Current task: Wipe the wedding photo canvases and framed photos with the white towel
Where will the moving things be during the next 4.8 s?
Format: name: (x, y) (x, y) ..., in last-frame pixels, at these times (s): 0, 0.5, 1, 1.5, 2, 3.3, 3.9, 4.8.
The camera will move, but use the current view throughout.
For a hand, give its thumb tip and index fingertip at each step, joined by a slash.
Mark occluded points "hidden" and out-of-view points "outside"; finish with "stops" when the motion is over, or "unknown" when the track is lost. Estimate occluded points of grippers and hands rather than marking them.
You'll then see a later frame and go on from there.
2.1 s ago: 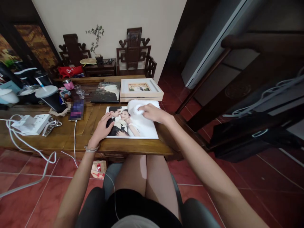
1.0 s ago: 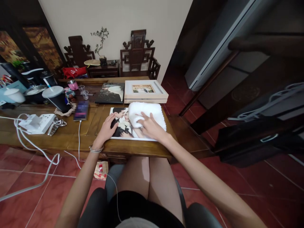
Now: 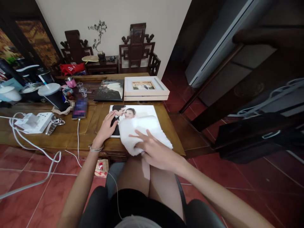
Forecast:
white towel: (142, 133) (133, 111) (154, 117) (151, 123) (129, 127) (156, 125) (154, 122) (154, 129)
left hand: (117, 121)/(118, 112) (116, 121)/(118, 114) (117, 121)/(120, 113) (117, 119)/(119, 112) (111, 112)/(113, 106) (119, 119)/(119, 113) stops
right hand: (147, 151)/(133, 151) (134, 123)/(125, 121) (154, 128)/(145, 128) (150, 136)/(140, 135) (135, 143)/(123, 146) (157, 141)/(147, 140) (153, 139)/(143, 137) (163, 147)/(150, 149)

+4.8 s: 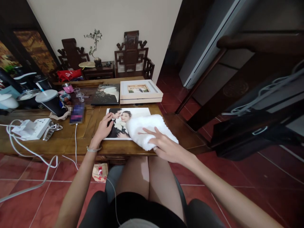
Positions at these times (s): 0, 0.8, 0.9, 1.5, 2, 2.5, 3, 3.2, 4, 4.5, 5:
white towel: (150, 130) (146, 126) (145, 122) (151, 129) (144, 109) (149, 138) (143, 107) (147, 122) (137, 123) (131, 109) (135, 131)
right hand: (158, 148)/(146, 150) (151, 139)/(142, 142) (151, 133)/(144, 136) (154, 146)/(143, 147) (144, 118)/(138, 120) (155, 157)/(145, 158) (144, 113)/(137, 114) (145, 135)/(137, 134) (134, 137)/(126, 135) (124, 120)/(119, 117) (129, 148)/(124, 147)

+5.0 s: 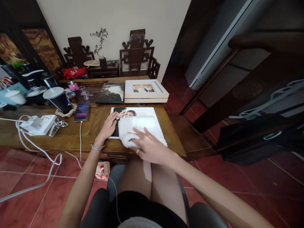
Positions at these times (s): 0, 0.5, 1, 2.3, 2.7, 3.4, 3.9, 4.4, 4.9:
white towel: (140, 130) (128, 123) (141, 115) (149, 113) (152, 120) (147, 114) (144, 119) (142, 136) (139, 110)
left hand: (116, 120)/(119, 114) (108, 114)/(112, 109) (119, 121)/(120, 115) stops
right hand: (133, 147)/(128, 145) (121, 138)/(115, 135) (132, 119)/(129, 121) (144, 116)/(143, 121) (144, 129)/(141, 129) (137, 125)/(135, 123) (136, 127)/(131, 126) (136, 153)/(128, 152) (130, 120)/(126, 118)

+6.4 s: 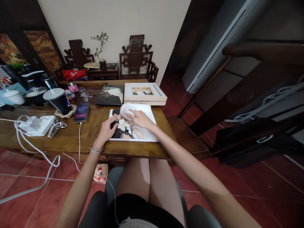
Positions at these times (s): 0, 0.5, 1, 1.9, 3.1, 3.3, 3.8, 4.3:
white towel: (136, 112) (144, 111) (150, 131) (153, 132) (142, 111) (141, 118) (136, 114) (138, 134)
right hand: (127, 114)/(124, 116) (140, 109)/(137, 112) (147, 144)/(143, 146) (150, 141)/(148, 146) (133, 117)/(131, 117) (132, 129)/(129, 128) (129, 118)/(127, 121) (133, 151)/(127, 150)

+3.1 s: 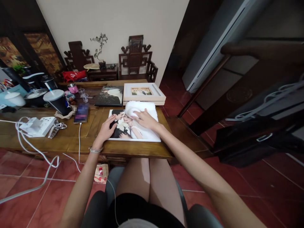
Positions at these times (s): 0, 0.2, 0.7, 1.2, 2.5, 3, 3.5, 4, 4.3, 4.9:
white towel: (141, 111) (140, 119) (135, 115) (137, 134) (126, 110) (152, 112) (148, 124) (147, 117) (150, 133) (146, 114)
right hand: (133, 117)/(130, 117) (131, 129)/(128, 128) (128, 118)/(126, 121) (132, 150)/(126, 149) (117, 110)/(117, 113) (147, 110)/(145, 113) (146, 131)/(144, 134) (142, 123)/(141, 126) (149, 144)/(147, 148) (140, 119)/(138, 122)

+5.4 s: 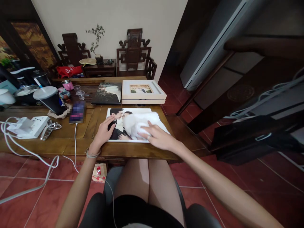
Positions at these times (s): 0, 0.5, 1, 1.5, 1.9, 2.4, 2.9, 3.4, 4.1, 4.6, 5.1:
white towel: (143, 125) (140, 131) (133, 109) (139, 133) (131, 108) (150, 119) (144, 107) (181, 123) (156, 126) (154, 124) (153, 124)
white wedding portrait canvas: (131, 125) (131, 125) (131, 125) (131, 125) (131, 125) (134, 125) (127, 105) (136, 118) (130, 129) stops
left hand: (115, 124)/(118, 118) (115, 124)/(118, 118) (115, 123)/(117, 117) (115, 122)/(116, 115) (112, 122)/(115, 116) (108, 117)/(101, 108) (94, 106)/(101, 97) (109, 117)/(112, 121) (117, 119)/(114, 123) (118, 126)/(108, 122) (116, 127)/(113, 120)
right hand: (140, 133)/(139, 138) (134, 146)/(128, 146) (125, 116)/(122, 116) (142, 146)/(136, 147) (120, 111)/(118, 112) (136, 129)/(137, 126) (136, 129)/(137, 131) (180, 118)/(184, 112) (160, 140)/(147, 139) (155, 140)/(144, 138) (156, 140)/(144, 138)

